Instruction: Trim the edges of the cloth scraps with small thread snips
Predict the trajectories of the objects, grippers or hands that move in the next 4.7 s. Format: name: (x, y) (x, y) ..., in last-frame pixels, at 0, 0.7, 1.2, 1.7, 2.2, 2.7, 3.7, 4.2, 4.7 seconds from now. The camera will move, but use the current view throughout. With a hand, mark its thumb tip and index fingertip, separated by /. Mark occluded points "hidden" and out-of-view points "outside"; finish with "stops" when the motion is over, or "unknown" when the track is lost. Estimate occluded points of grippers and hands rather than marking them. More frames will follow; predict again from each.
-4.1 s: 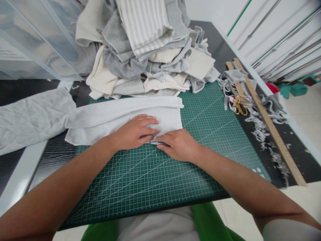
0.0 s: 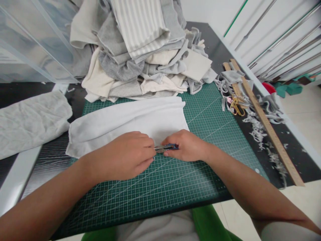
white cloth scrap: (129, 125) (130, 123) (134, 122) (135, 122) (135, 122) (135, 122) (141, 120) stops
left hand: (144, 175)/(146, 171) (152, 143)/(159, 143) (157, 142)/(166, 140) (152, 143)/(160, 136) (152, 143)/(161, 136) (152, 143)/(161, 136) (156, 141)/(163, 134) (155, 141)/(162, 134) unknown

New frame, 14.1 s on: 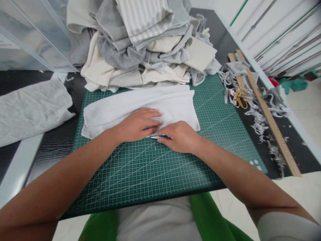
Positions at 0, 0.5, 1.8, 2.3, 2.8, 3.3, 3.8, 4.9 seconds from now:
white cloth scrap: (141, 110) (141, 110) (141, 110) (141, 110) (141, 110) (141, 110) (141, 110) (151, 112)
small blue thread snips: (160, 137) (160, 136) (158, 137) (157, 137) (157, 137) (156, 137) (159, 136) (179, 134)
left hand: (156, 129)/(163, 125) (156, 129)/(163, 125) (156, 129)/(161, 125) (156, 129)/(161, 125) (156, 129)/(162, 124) (156, 129)/(162, 125) (152, 127)/(158, 124) (143, 126)/(158, 123)
right hand: (159, 139)/(157, 136) (159, 139)/(157, 137) (156, 140)/(156, 136) (156, 139)/(157, 137) (156, 140)/(156, 137) (155, 139)/(157, 137) (158, 139)/(157, 137) (176, 141)/(172, 138)

